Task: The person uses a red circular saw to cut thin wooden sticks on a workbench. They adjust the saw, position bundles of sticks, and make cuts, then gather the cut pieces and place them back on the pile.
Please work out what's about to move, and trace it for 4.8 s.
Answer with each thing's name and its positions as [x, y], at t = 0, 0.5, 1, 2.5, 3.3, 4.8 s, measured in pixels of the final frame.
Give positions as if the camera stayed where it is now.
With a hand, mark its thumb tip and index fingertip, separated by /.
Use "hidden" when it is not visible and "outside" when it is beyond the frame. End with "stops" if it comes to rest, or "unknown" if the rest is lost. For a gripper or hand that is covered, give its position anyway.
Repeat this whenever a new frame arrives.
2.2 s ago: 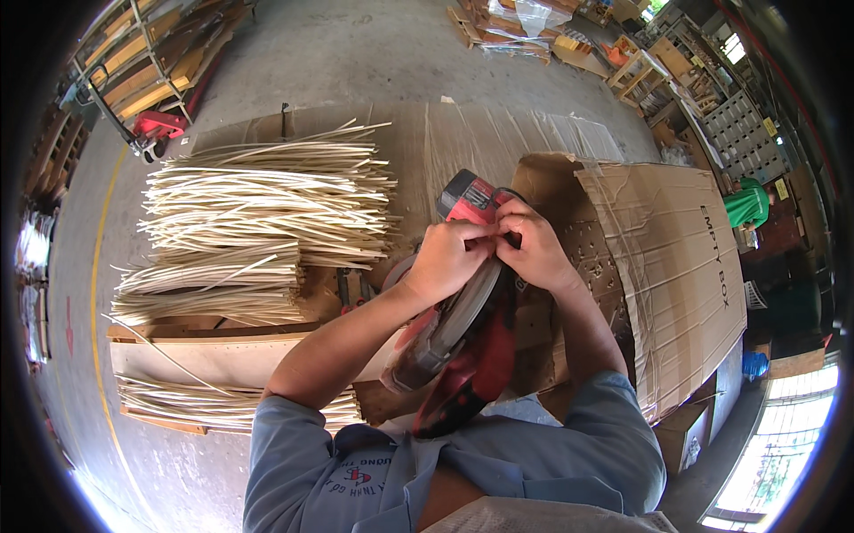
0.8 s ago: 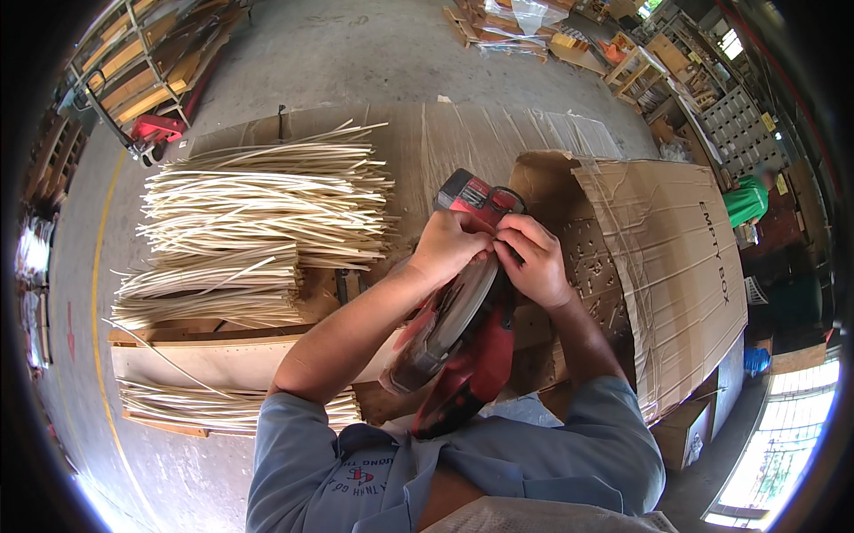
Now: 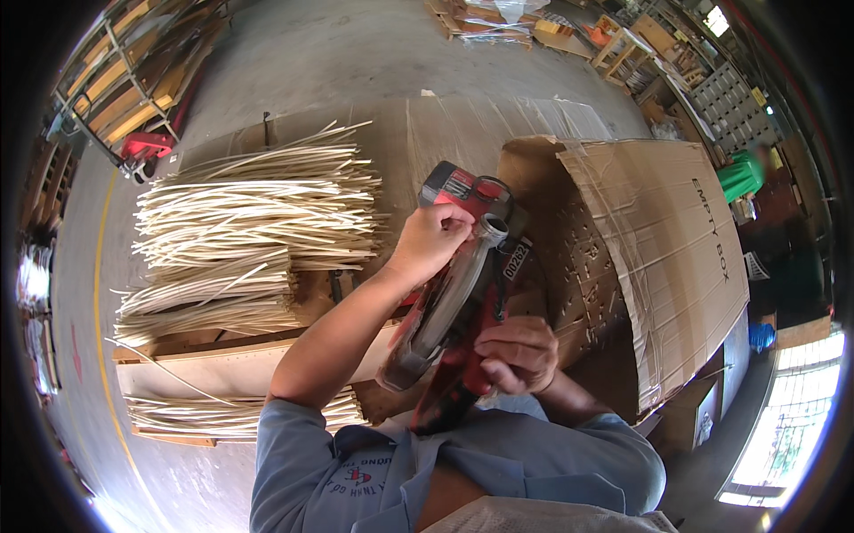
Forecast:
red circular miter saw: [460, 293] [460, 303] [466, 311] [461, 299] [463, 282] hidden
left hand: [467, 226]/[470, 226] [408, 236]/[415, 229] [299, 324]/[308, 318] [399, 421]/[416, 402] [393, 404]/[406, 383] [344, 481]/[353, 473]
right hand: [481, 359]/[485, 349] [479, 362]/[486, 362] [506, 346]/[495, 333] [448, 344]/[438, 318] [441, 345]/[436, 312] [540, 258]/[548, 233]

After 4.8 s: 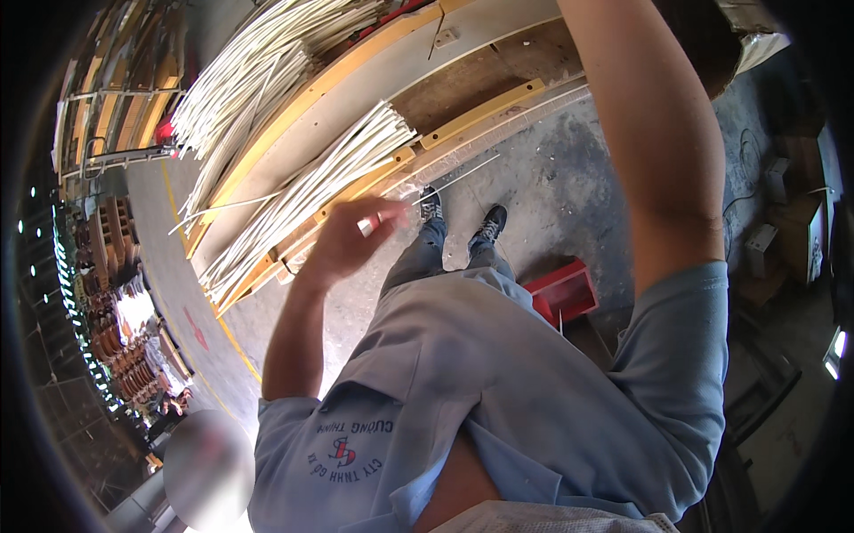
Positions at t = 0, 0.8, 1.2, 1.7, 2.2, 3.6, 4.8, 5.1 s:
single thin wooden stick: [447, 184] [447, 184] [499, 188] [428, 301] [234, 246] hidden hidden hidden
left hand: [397, 219]/[408, 206] [462, 233]/[460, 232] [463, 198]/[459, 193] [461, 280]/[465, 277] [297, 199]/[290, 185] [297, 210]/[298, 204] [326, 208]/[321, 197] [323, 207]/[318, 196]

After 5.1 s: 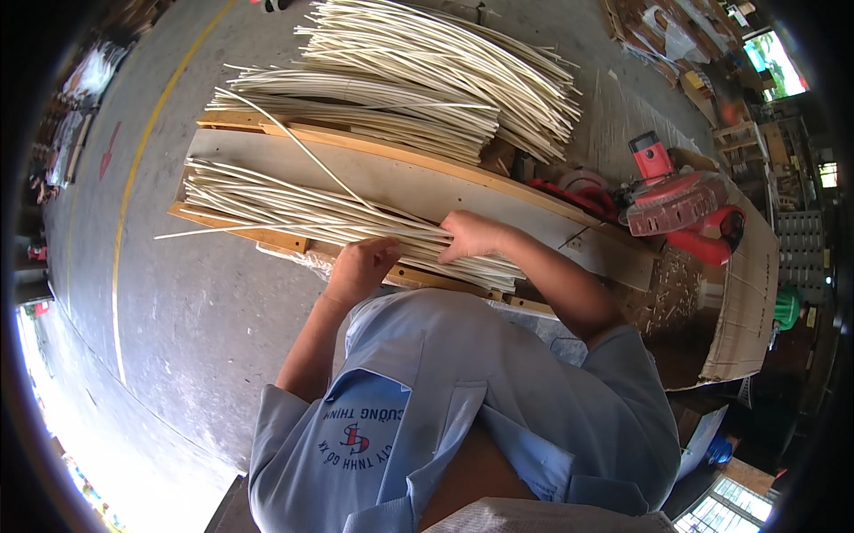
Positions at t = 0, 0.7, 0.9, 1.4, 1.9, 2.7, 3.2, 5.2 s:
small bundle of thin wooden sticks: [340, 208] [332, 147] [377, 111] [377, 108] [465, 56] [444, 76] [408, 100] [496, 198]
left hand: [395, 256]/[396, 241] [396, 257]/[399, 243] [395, 258]/[397, 243] [404, 247]/[404, 227] [575, 133]/[586, 96] [532, 129]/[544, 117] [338, 173]/[329, 164] [478, 207]/[502, 195]
right hand: [443, 262]/[447, 246] [475, 217]/[471, 223] [467, 206]/[455, 213] [466, 214]/[449, 222] [463, 206]/[462, 200] [516, 217]/[516, 206] [523, 234]/[536, 232] [559, 255]/[582, 241]

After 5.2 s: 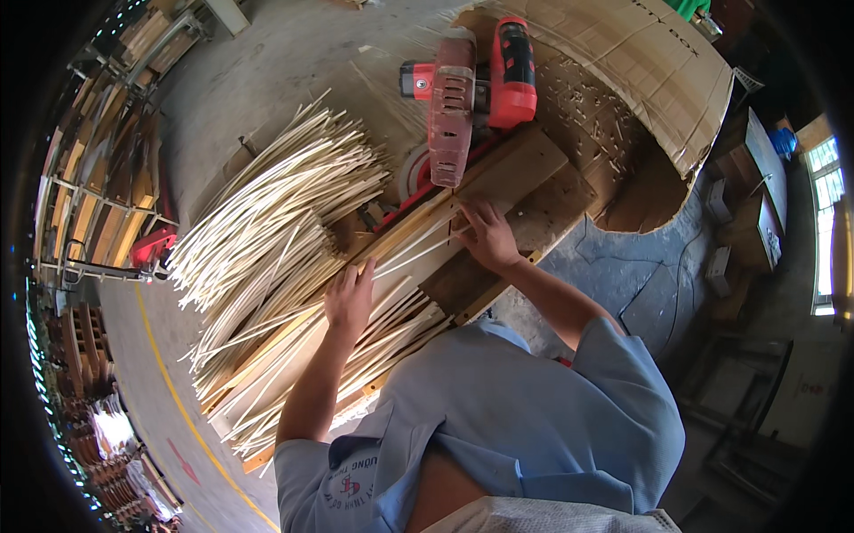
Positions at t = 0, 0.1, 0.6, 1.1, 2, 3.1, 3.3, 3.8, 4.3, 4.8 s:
left hand: [372, 283]/[372, 258] [373, 282]/[372, 256] [377, 277]/[376, 256] [377, 274]/[377, 252] [372, 280]/[371, 259] [413, 244]/[423, 231] stops
right hand: [460, 236]/[461, 207] [462, 234]/[463, 203] [460, 207]/[456, 211] [473, 203]/[469, 200] [430, 251]/[434, 214] [466, 207]/[458, 196] [461, 207]/[455, 193] [458, 206]/[465, 200] [457, 200]/[464, 201] [456, 196]/[463, 190]

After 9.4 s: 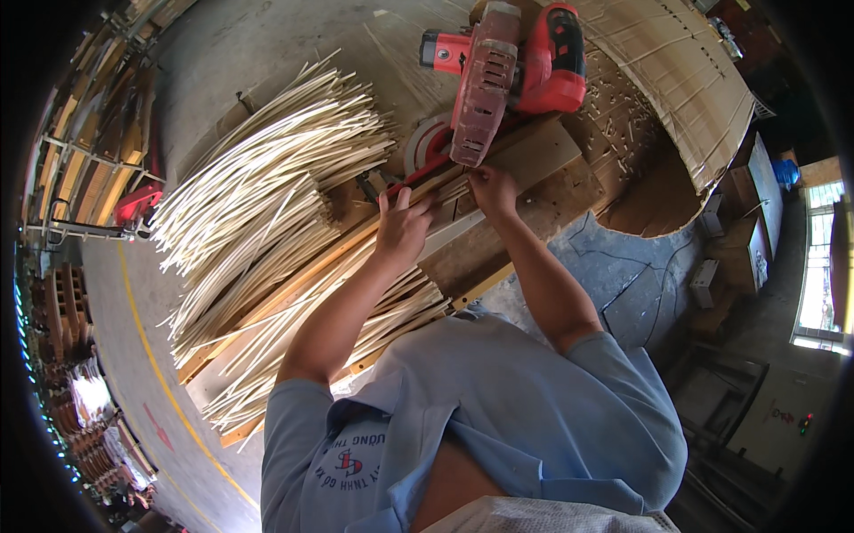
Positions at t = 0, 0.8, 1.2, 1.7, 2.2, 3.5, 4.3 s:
left hand: [422, 219]/[436, 208] [420, 219]/[434, 207] [422, 219]/[436, 205] [424, 220]/[437, 206] [368, 264]/[368, 247] [339, 263]/[337, 259] [445, 257]/[441, 250]
right hand: [471, 171]/[471, 170] [472, 182]/[470, 180] [468, 176]/[471, 173] [458, 211]/[457, 184] [455, 217]/[461, 185] [458, 216]/[461, 184] [464, 211]/[463, 183]

